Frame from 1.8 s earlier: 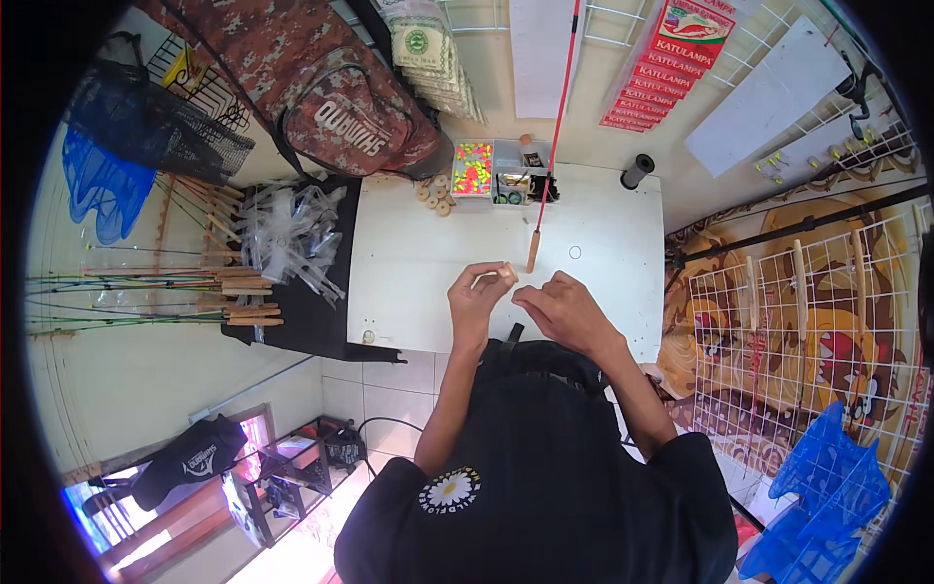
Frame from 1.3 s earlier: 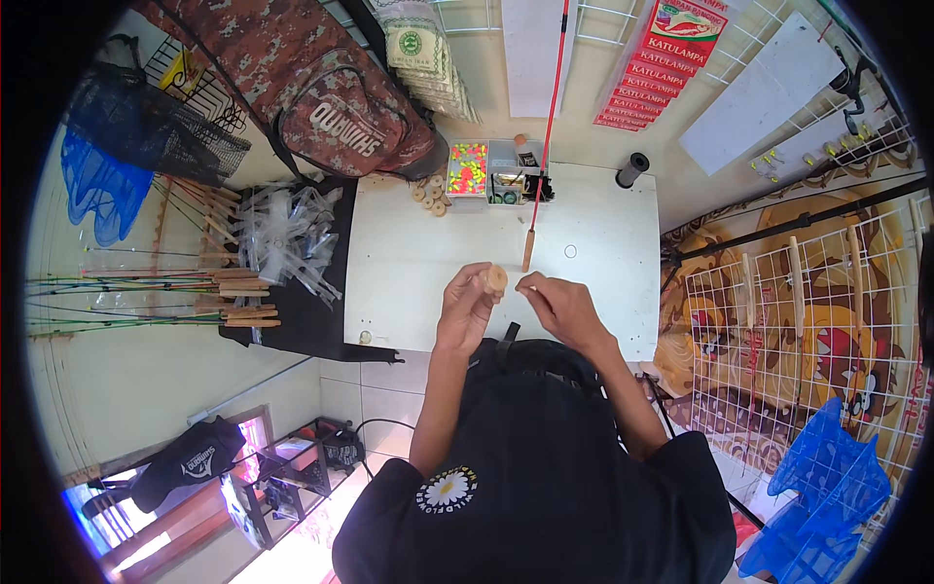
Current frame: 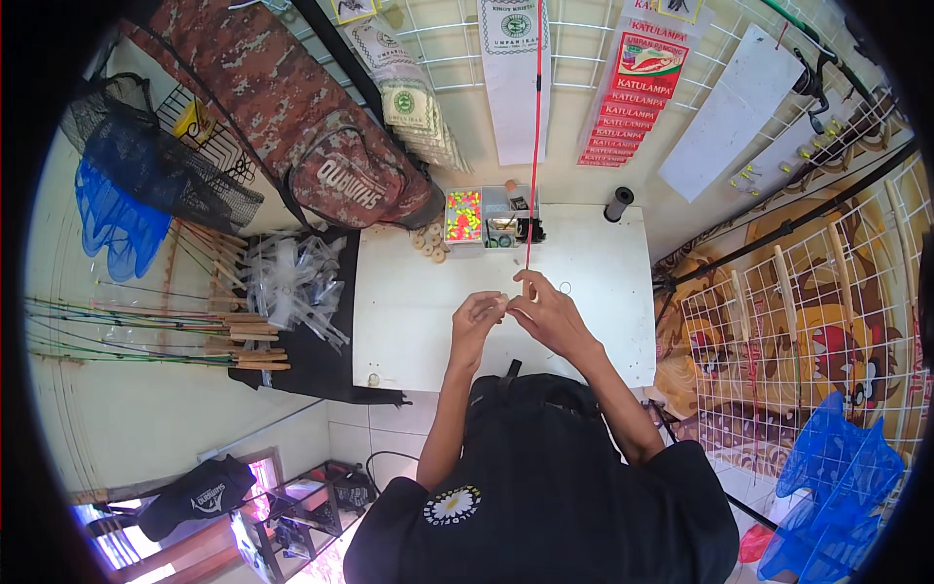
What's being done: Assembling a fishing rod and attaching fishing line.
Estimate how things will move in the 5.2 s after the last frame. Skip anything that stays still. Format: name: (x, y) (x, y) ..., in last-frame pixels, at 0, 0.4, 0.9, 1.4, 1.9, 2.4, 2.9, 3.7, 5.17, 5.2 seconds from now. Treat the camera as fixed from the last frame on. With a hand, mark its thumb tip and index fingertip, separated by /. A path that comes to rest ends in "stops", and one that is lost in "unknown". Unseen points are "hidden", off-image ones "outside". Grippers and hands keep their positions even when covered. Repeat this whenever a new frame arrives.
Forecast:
red fishing rod with wooden handle: (536, 146) (536, 146) (542, 146) (550, 157) (545, 161) (544, 158) (549, 157) (557, 154) stops
small wooden line spool: (501, 302) (512, 312) (519, 304) (526, 304) (519, 305) (512, 300) stops
left hand: (502, 306)/(499, 296) (523, 318)/(517, 306) (520, 309)/(520, 298) (525, 309)/(528, 298) (522, 313)/(518, 295) (526, 303)/(509, 298) (525, 296)/(508, 293) stops
right hand: (516, 312)/(516, 304) (525, 244)/(536, 228) (535, 237)/(532, 230) (532, 242)/(528, 237) (531, 240)/(526, 234) (523, 243)/(521, 236) (524, 268)/(526, 247) (517, 293)/(524, 275) (565, 293)/(568, 293) (566, 292)/(569, 292)

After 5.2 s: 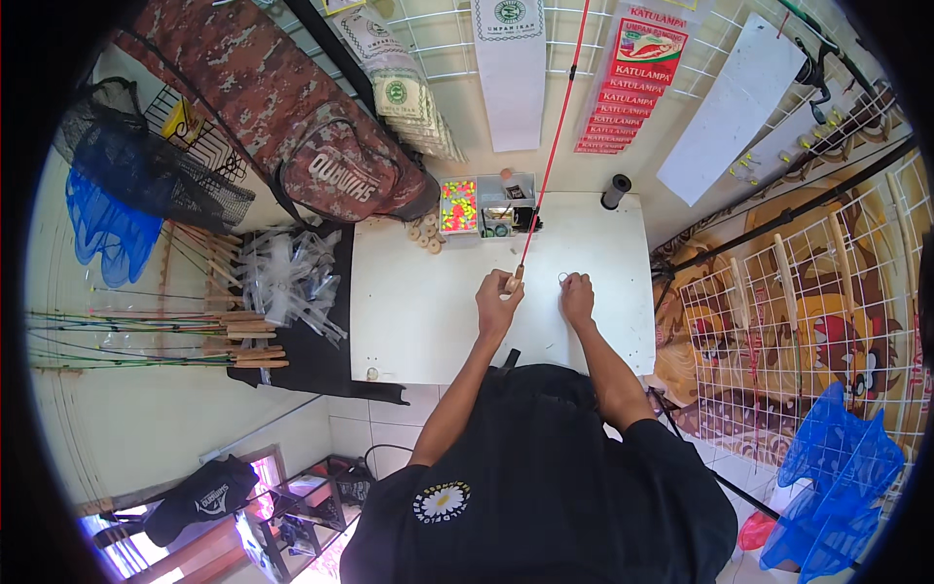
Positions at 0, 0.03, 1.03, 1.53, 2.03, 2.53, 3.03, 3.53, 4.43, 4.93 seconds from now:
red fishing rod with wooden handle: (555, 146) (559, 146) (567, 150) (597, 156) (584, 154) (582, 155) (572, 159) (569, 158) (553, 140) (526, 149)
small wooden line spool: (512, 283) (514, 283) (513, 286) (519, 285) (518, 282) (519, 282) (514, 283) (513, 280) (528, 295) (531, 291)
left hand: (521, 286)/(511, 281) (524, 285)/(514, 280) (526, 289)/(515, 280) (528, 296)/(522, 277) (519, 293)/(518, 273) (515, 291)/(515, 273) (514, 289)/(513, 272) (512, 288)/(511, 272) (529, 306)/(526, 291) (530, 301)/(525, 284)
right hand: (565, 282)/(567, 282) (565, 280)/(568, 280) (565, 286)/(571, 278) (525, 297)/(531, 271) (520, 290)/(526, 263) (518, 289)/(523, 263) (518, 288)/(516, 265) (517, 287)/(517, 265) (529, 302)/(530, 282) (531, 307)/(533, 277)

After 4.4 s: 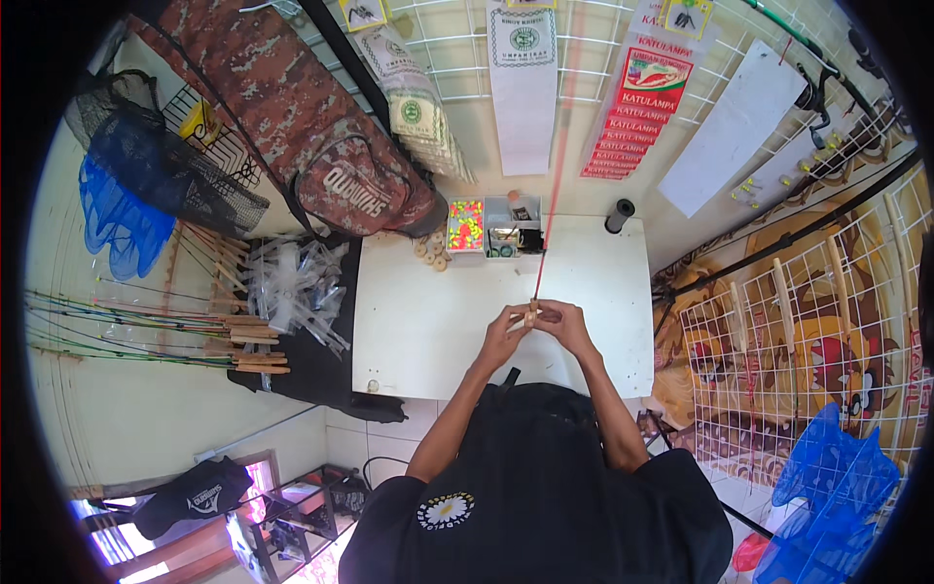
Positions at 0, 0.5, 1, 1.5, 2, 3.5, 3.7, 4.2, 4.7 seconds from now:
red fishing rod with wooden handle: (559, 164) (533, 172) (533, 190) (531, 192) (538, 189) (539, 184) (544, 184) (548, 187) (540, 193)
left hand: (530, 326)/(528, 311) (532, 321)/(527, 304) (531, 323)/(527, 307) (532, 321)/(528, 306) (532, 325)/(530, 309) (521, 311)/(525, 292) (524, 303)/(527, 296) (525, 303)/(528, 308) (528, 318)/(524, 315)

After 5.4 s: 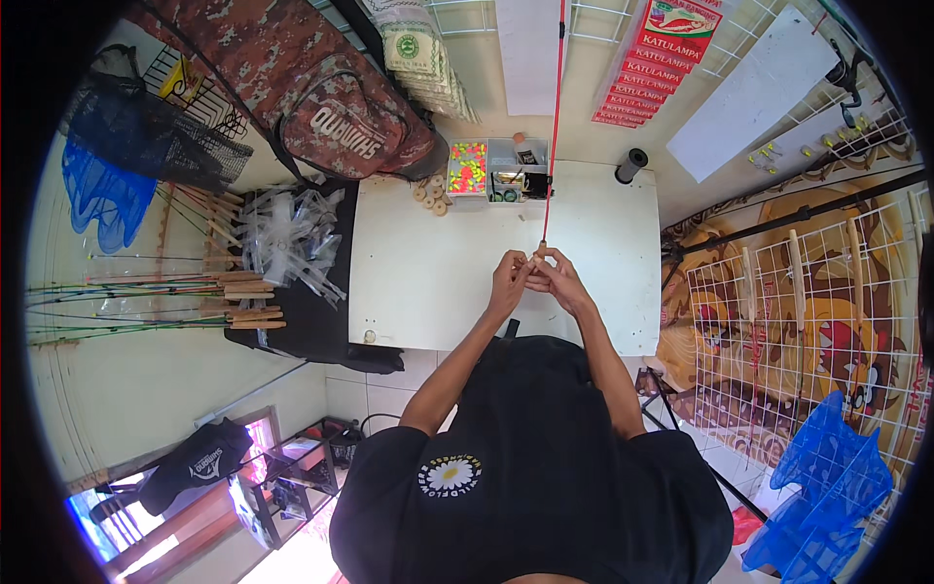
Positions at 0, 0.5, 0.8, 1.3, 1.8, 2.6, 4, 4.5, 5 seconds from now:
red fishing rod with wooden handle: (555, 139) (558, 144) (558, 146) (559, 149) (557, 152) (566, 128) (554, 34) (569, 11) (592, 7)
small wooden line spool: (536, 263) (535, 262) (536, 263) (535, 265) (536, 269) (551, 284) (531, 286) (522, 293) (527, 302)
left hand: (531, 263)/(525, 261) (528, 266)/(516, 255) (527, 270)/(515, 256) (530, 277)/(522, 260) (518, 281)/(506, 259) (557, 241)/(561, 232) (547, 252)/(551, 235) (538, 255)/(546, 240) (543, 261)/(550, 247)
right hand: (536, 259)/(534, 256) (535, 260)/(534, 258) (534, 261)/(535, 258) (534, 264)/(535, 260) (535, 269)/(533, 264) (564, 261)/(568, 236) (563, 175)/(565, 172) (587, 152)/(587, 148) (603, 166)/(603, 151)

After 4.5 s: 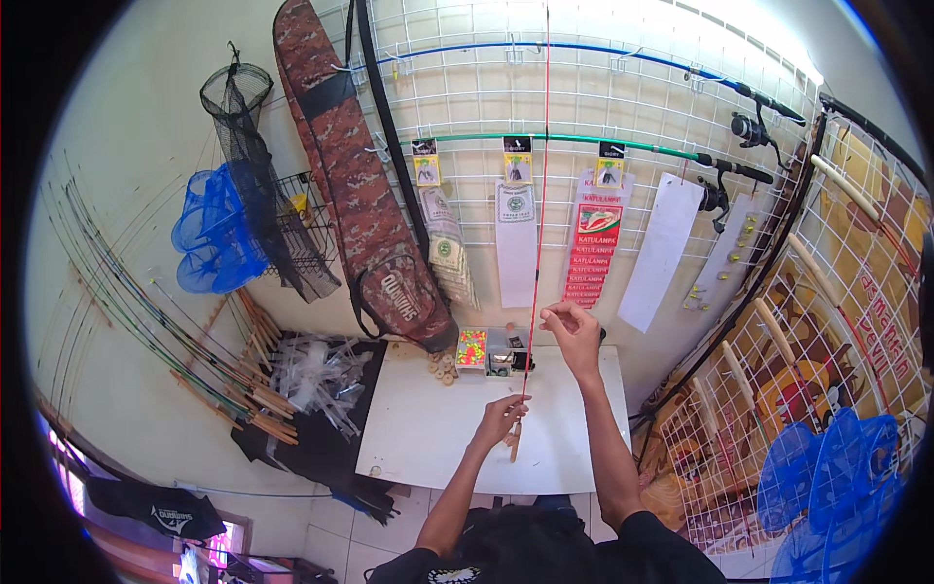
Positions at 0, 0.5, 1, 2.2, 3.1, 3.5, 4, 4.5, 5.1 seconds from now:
red fishing rod with wooden handle: (541, 226) (555, 222) (561, 228) (700, 326) (732, 396) (732, 433) (720, 444) (716, 437) (701, 445)
small wooden line spool: (509, 438) (513, 445) (515, 460) (597, 522) (634, 538) (641, 514) (629, 511) hidden hidden
left hand: (521, 407)/(528, 397) (526, 411)/(531, 402) (524, 426)/(532, 414) (620, 427)/(624, 412) (739, 439)/(742, 435) (731, 456)/(734, 454) (713, 456)/(718, 456) (709, 447)/(712, 451) (706, 449)/(708, 453)
right hand: (546, 314)/(546, 313) (556, 322)/(557, 314) (555, 337)/(557, 327) (640, 449)/(637, 443) (640, 507)/(642, 503) (662, 505)/(670, 496) (691, 480)/(699, 470) (689, 464)/(694, 456) (678, 479)/(680, 476)

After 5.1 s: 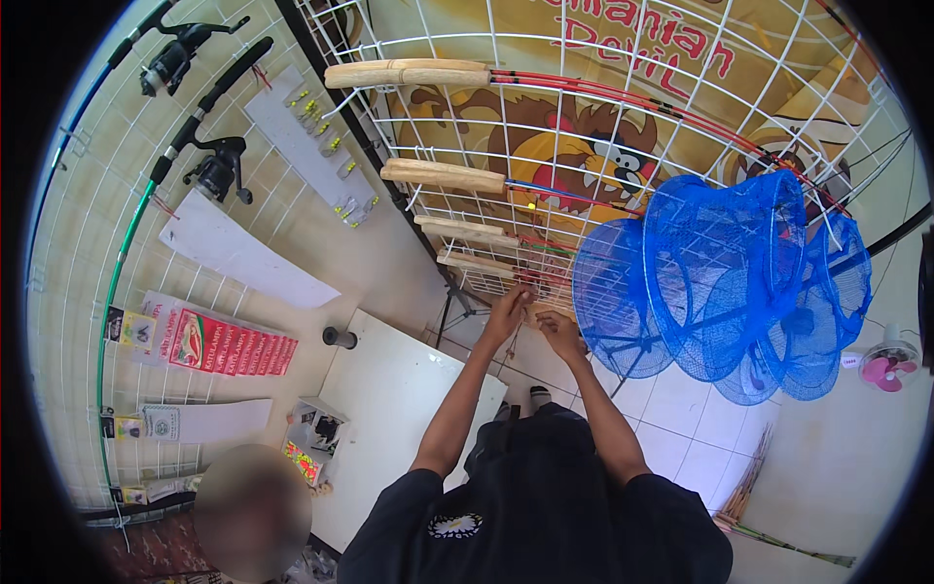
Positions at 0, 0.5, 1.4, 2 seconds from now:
left hand: (527, 293)/(534, 291) (522, 298)/(527, 298) (522, 293)/(519, 279) (503, 344)/(499, 336)
right hand: (539, 323)/(538, 316) (556, 346)/(554, 339) (567, 353)/(566, 342) (543, 360)/(536, 356)

